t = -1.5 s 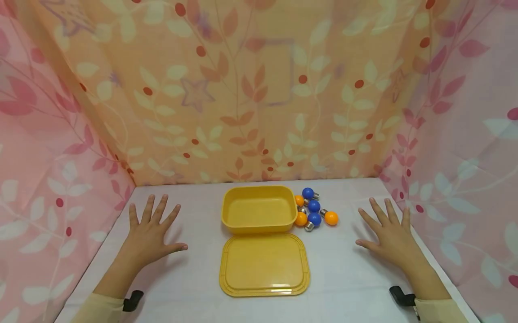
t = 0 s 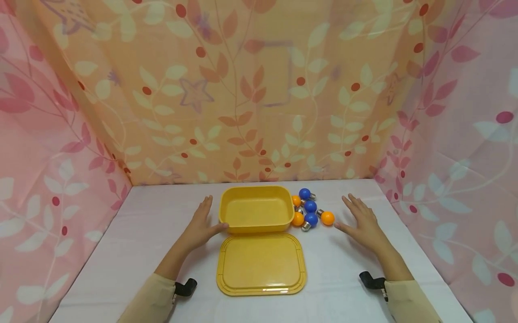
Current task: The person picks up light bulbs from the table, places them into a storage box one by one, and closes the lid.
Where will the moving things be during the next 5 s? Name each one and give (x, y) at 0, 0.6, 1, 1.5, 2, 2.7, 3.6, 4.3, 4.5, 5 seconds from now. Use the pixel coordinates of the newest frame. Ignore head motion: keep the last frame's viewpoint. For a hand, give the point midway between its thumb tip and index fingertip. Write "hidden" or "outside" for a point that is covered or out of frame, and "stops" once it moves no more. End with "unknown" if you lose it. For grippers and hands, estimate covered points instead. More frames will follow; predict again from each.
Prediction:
orange light bulb: (327, 218) (327, 218) (327, 218) (327, 218) (327, 218) (325, 206) (291, 186) (260, 191) (253, 193) (242, 201)
right hand: (339, 211) (333, 211) (332, 214) (328, 217) (328, 219) (326, 206) (291, 187) (260, 190) (252, 194) (241, 199)

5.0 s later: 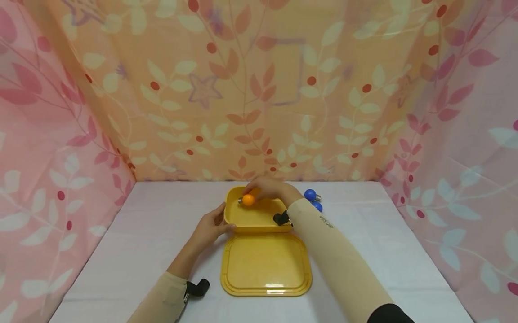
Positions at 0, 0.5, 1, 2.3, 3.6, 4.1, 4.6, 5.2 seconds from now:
right hand: (246, 198) (240, 198) (256, 188) (311, 212) (317, 224) (319, 228) (320, 224) (319, 221)

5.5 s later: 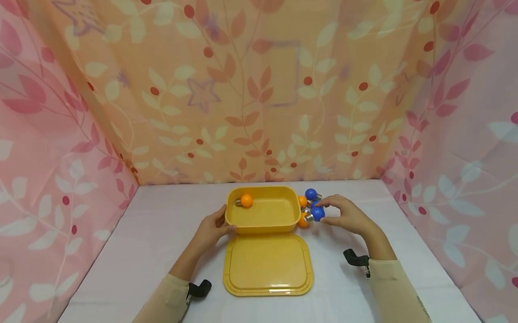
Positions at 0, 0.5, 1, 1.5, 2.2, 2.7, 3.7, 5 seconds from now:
blue light bulb: (316, 214) (302, 200) (285, 182) (273, 183) (267, 195) (265, 198) stops
right hand: (317, 215) (303, 201) (284, 183) (272, 183) (266, 197) (264, 199) (268, 194) (313, 199)

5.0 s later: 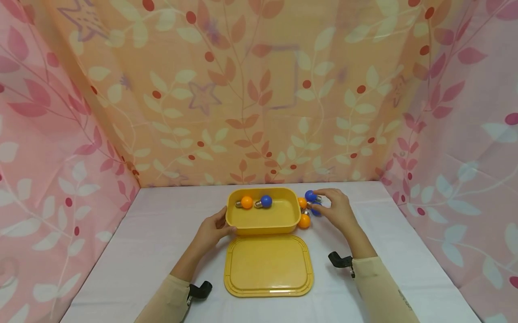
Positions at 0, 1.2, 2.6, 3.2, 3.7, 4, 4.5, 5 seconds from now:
blue light bulb: (315, 211) (315, 209) (319, 199) (301, 186) (286, 189) (283, 192) (283, 194) (280, 198)
right hand: (313, 200) (315, 208) (320, 199) (299, 186) (285, 190) (283, 192) (281, 195) (278, 200)

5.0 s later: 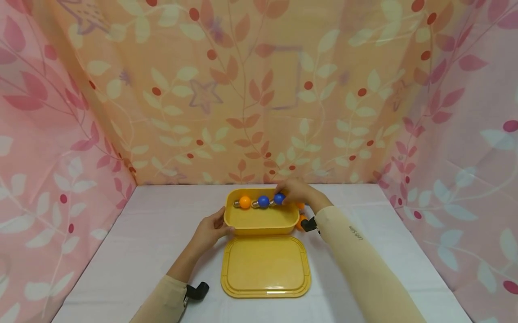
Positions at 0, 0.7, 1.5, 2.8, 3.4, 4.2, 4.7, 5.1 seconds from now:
orange light bulb: (301, 223) (301, 223) (301, 223) (301, 223) (301, 223) (303, 222) (305, 219) (310, 212)
right hand: (276, 201) (276, 203) (283, 199) (309, 196) (305, 216) (302, 223) (304, 220) (309, 213)

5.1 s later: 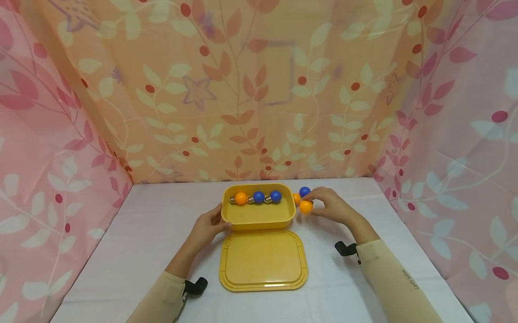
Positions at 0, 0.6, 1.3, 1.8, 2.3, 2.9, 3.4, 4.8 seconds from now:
orange light bulb: (306, 206) (291, 195) (264, 195) (251, 203) (246, 210) (238, 217) stops
right hand: (305, 208) (290, 196) (262, 196) (248, 204) (243, 211) (236, 218) (245, 209) (312, 190)

